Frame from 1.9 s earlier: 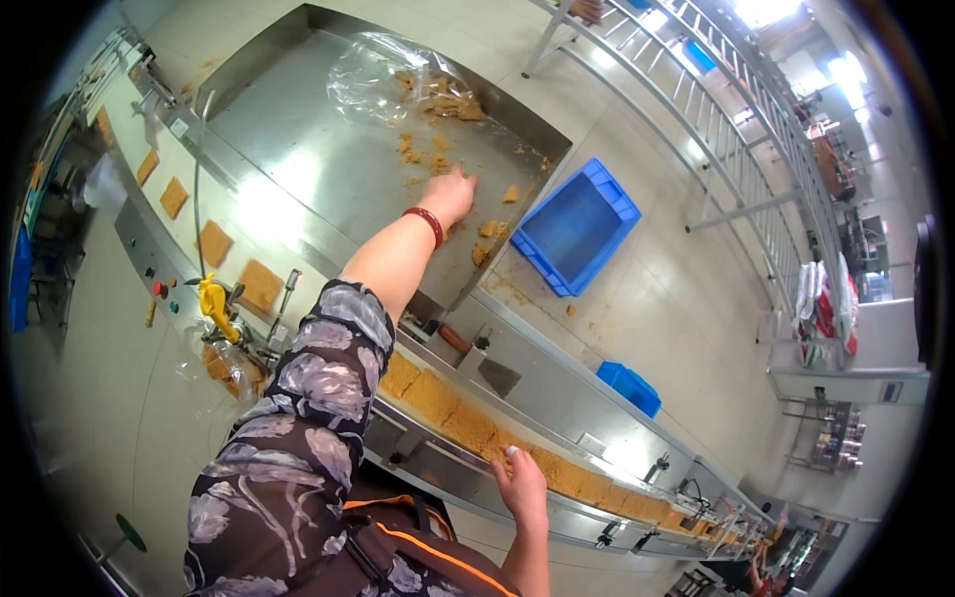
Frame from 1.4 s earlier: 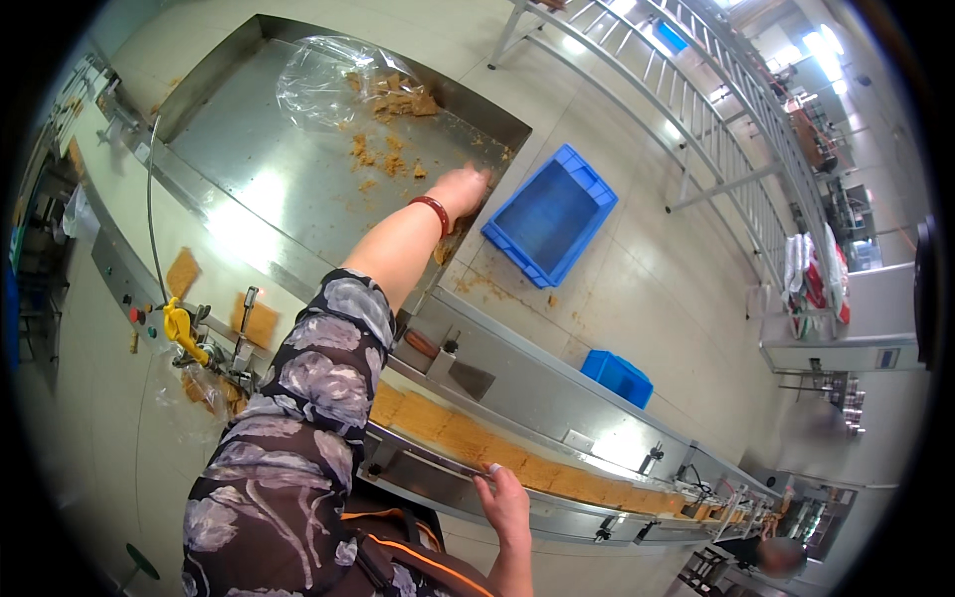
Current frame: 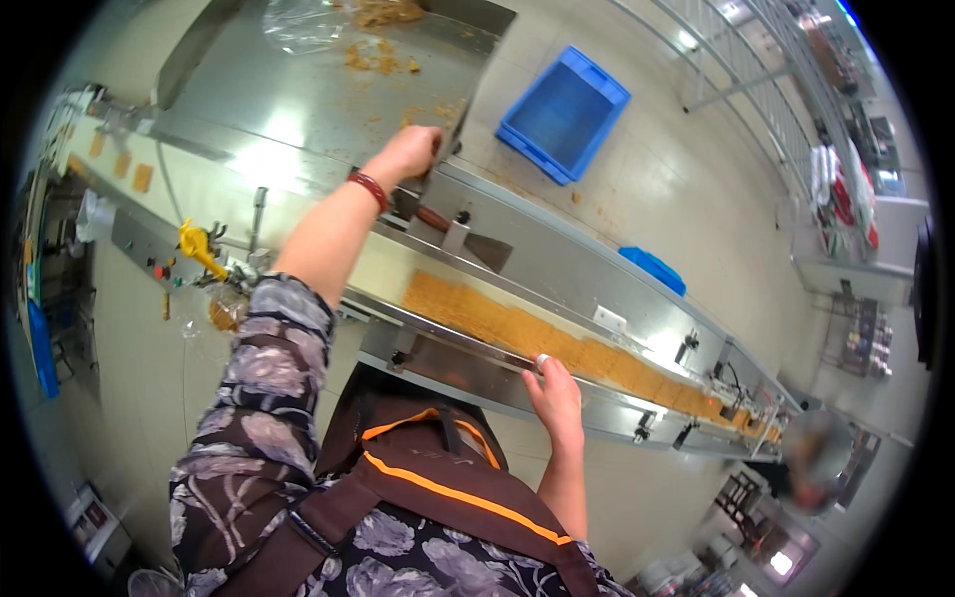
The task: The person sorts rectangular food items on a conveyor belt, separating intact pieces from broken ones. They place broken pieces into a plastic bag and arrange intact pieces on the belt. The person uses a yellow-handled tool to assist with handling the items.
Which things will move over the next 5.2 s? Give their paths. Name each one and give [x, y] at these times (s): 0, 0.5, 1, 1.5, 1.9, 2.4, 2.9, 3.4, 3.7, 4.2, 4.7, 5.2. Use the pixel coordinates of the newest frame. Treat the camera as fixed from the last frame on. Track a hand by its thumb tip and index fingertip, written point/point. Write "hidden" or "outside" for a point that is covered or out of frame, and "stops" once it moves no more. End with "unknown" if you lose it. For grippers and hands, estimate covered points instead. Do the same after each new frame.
handful of broken cracker pieces: [433, 148] [233, 301] [222, 307] hidden hidden hidden hidden hidden hidden hidden hidden hidden
square golden cracker: hidden hidden hidden hidden [327, 211] [396, 221] [391, 208] [665, 373] [673, 393] hidden hidden hidden
left hand: [425, 153]/[432, 145] [244, 281]/[233, 279] [236, 294]/[232, 295] [355, 264]/[348, 237] [327, 200]/[327, 191] [366, 233]/[373, 220] [373, 223]/[375, 219] [569, 391]/[590, 375] [515, 388]/[525, 379] [488, 395]/[489, 386] [440, 375]/[441, 366] [413, 348]/[411, 340]
right hand: [528, 375]/[537, 361] [511, 349]/[517, 331] [494, 340]/[498, 321] [500, 346]/[509, 328] [498, 358]/[507, 340] [525, 375]/[533, 361] [556, 391]/[563, 378] [662, 385]/[665, 379] [677, 399]/[683, 399] [607, 370]/[621, 358] [601, 356]/[605, 353] [545, 352]/[552, 344]

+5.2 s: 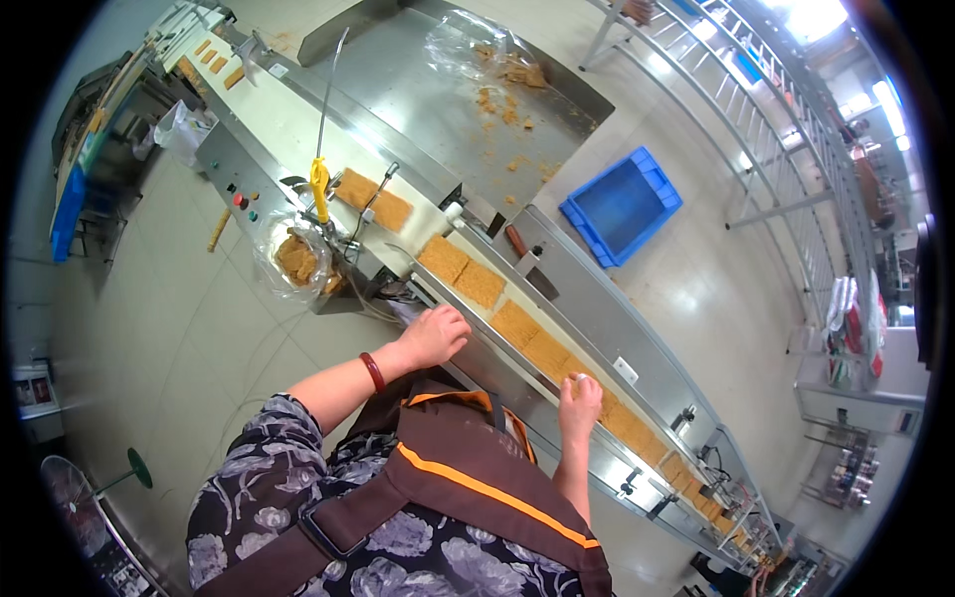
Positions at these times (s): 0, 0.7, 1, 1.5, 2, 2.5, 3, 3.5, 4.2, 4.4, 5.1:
square golden cracker: hidden hidden [315, 157] [315, 157] [437, 254] [492, 292] [508, 346] hidden hidden hidden hidden
left hand: [462, 342]/[463, 335] [476, 305]/[477, 297] [490, 293]/[491, 284] [474, 327]/[475, 319] [443, 273]/[427, 259] [467, 271]/[459, 260] [496, 320]/[495, 305] [401, 295]/[395, 292] [308, 261]/[304, 259] [307, 266]/[297, 252] [285, 231]/[290, 235]
right hand: [568, 381]/[574, 377] [554, 388]/[562, 383] [553, 383]/[560, 378] [547, 373]/[555, 365] [551, 383]/[560, 377] [551, 400]/[559, 393] [552, 399]/[560, 391] [543, 384]/[549, 375] [528, 378]/[534, 368] [525, 378]/[532, 367] [513, 380]/[518, 369]

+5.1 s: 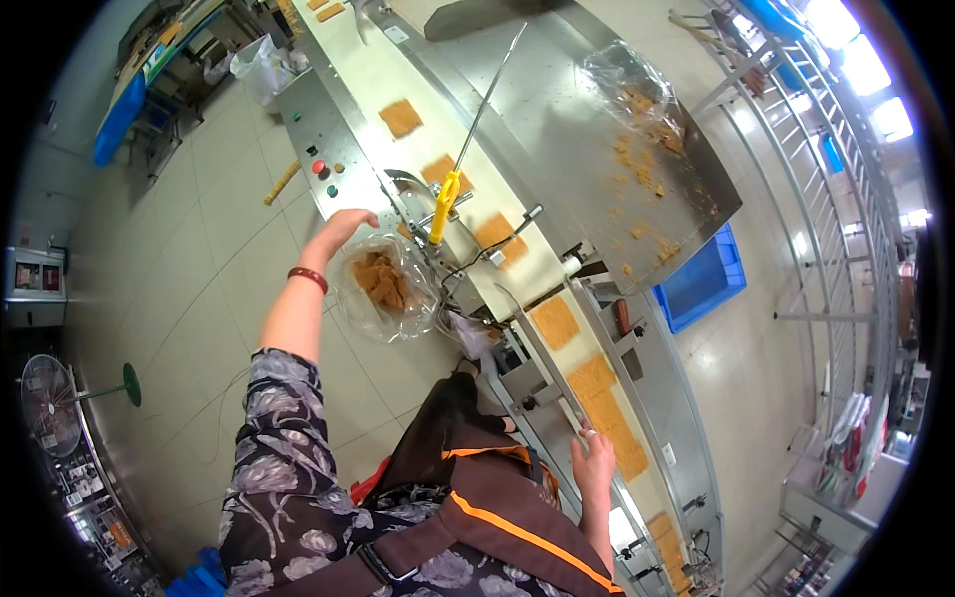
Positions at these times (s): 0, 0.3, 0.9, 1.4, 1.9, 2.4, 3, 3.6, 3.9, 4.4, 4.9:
square golden cracker: hidden hidden [626, 453] [640, 477] hidden hidden hidden hidden hidden hidden hidden
left hand: [371, 224]/[374, 228] [386, 212]/[394, 223] [343, 184]/[339, 184] [351, 261]/[349, 252] [339, 260]/[331, 243] [335, 273]/[332, 266] [354, 252]/[369, 249] [332, 183]/[342, 175] [333, 170]/[342, 161] [333, 208]/[333, 199] [615, 181]/[621, 161]
right hand: [575, 444]/[582, 435] [575, 456]/[584, 448] [635, 452]/[645, 460] [631, 472]/[642, 472] [635, 485]/[653, 492] [648, 490]/[658, 491] [490, 402]/[487, 376] [412, 325]/[400, 304] [442, 372]/[443, 366] [615, 284]/[622, 281] [646, 209]/[647, 206]

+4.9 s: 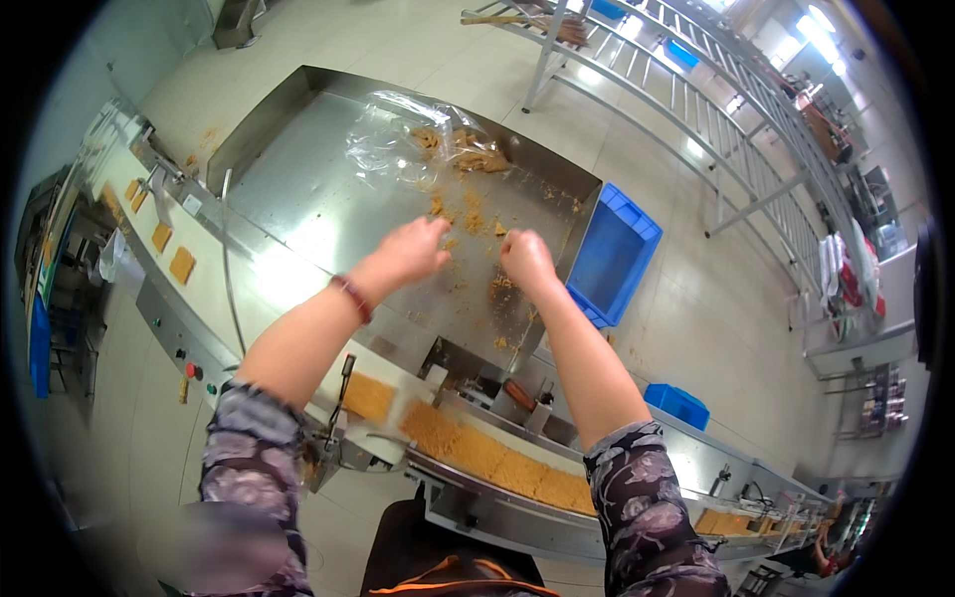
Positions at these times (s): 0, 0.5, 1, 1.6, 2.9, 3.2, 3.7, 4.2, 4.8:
handful of cracker crumbs: [492, 228] [490, 227] [505, 285] [288, 483] hidden hidden hidden hidden hidden
left hand: [443, 260]/[442, 233] [482, 239]/[484, 218] [485, 274]/[492, 276] [276, 465]/[288, 477] [599, 526]/[609, 502] [599, 525]/[609, 503] [515, 492]/[513, 465] [529, 502]/[536, 472] [553, 512]/[564, 483]
right hand: [505, 256]/[505, 253] [501, 237]/[500, 226] [495, 288]/[499, 275] [365, 544]/[362, 533] [642, 504]/[648, 498] [644, 512]/[656, 502] [580, 506]/[590, 492] [563, 465]/[582, 463] [611, 507]/[618, 499]

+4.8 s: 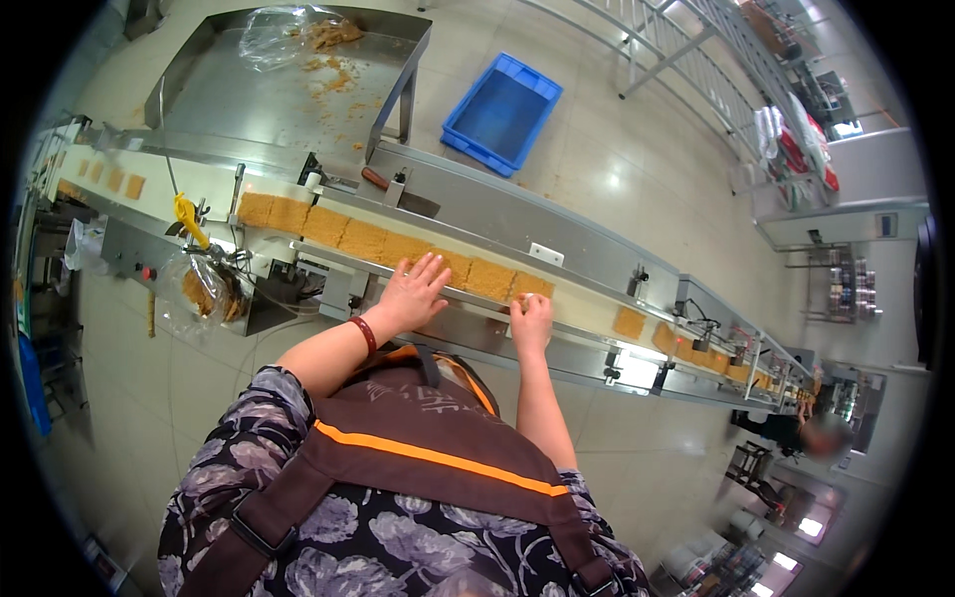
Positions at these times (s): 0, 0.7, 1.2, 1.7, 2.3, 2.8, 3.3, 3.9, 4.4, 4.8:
square golden cracker: hidden hidden hidden hidden [162, 213] [162, 213] [337, 225] [381, 245] [435, 262] hidden
left hand: [443, 303]/[445, 270] [407, 305]/[399, 282] [356, 309]/[346, 295] [353, 296]/[345, 282] [354, 303]/[345, 288] [347, 291]/[338, 274] [352, 244]/[344, 233] [379, 253]/[387, 238] [373, 295]/[375, 279] [344, 329]/[341, 316]
right hand: [514, 304]/[522, 297] [530, 313]/[543, 300] [502, 293]/[512, 279] [500, 291]/[509, 278] [503, 301]/[513, 288] [505, 307]/[516, 294] [510, 316]/[519, 304] [515, 313]/[522, 304] [501, 291]/[509, 282] [496, 293]/[504, 280]

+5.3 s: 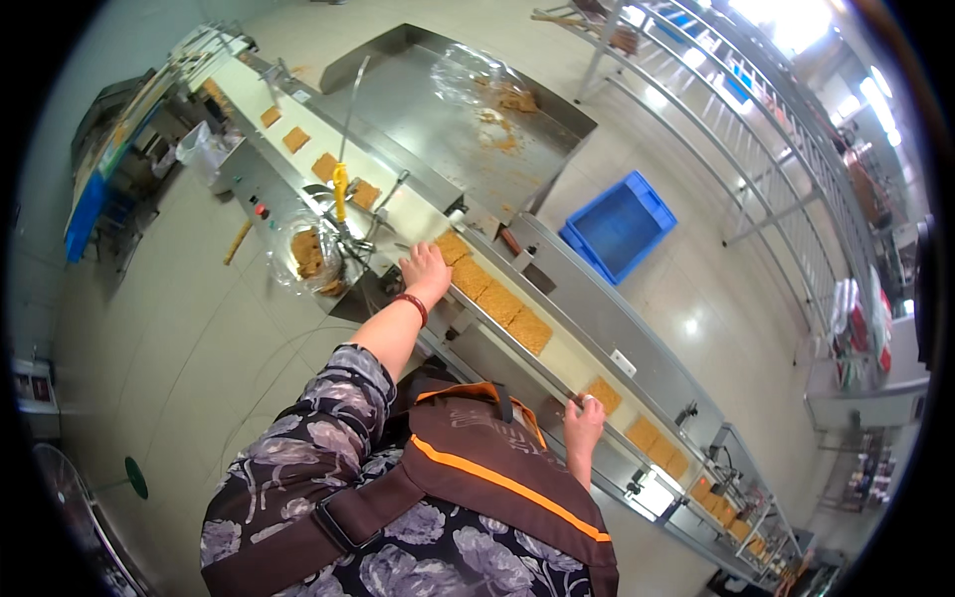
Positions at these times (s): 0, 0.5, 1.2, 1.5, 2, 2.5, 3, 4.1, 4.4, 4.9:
yellow-handled air blow gun: [340, 179] [340, 179] [340, 179] [340, 179] [340, 179] [340, 179] [330, 174] [404, 276] [521, 309] [673, 498]
square golden cracker: [449, 248] [525, 319] [651, 446] hidden hidden hidden hidden hidden hidden hidden
left hand: [446, 269]/[433, 254] [512, 333]/[513, 299] [491, 375]/[497, 354] [468, 366]/[467, 349] [448, 337]/[447, 331] [370, 150]/[341, 127] [339, 155]/[332, 186] [416, 270]/[407, 304] [533, 275]/[520, 319] [633, 402]/[631, 417]
right hand: [570, 404]/[581, 397] [568, 414]/[580, 408] [648, 442]/[659, 448] [640, 434]/[645, 437] [592, 391]/[596, 390] [548, 369]/[553, 372] [453, 323]/[458, 317] [524, 343]/[539, 346] [488, 380]/[525, 336] [635, 518]/[644, 501]

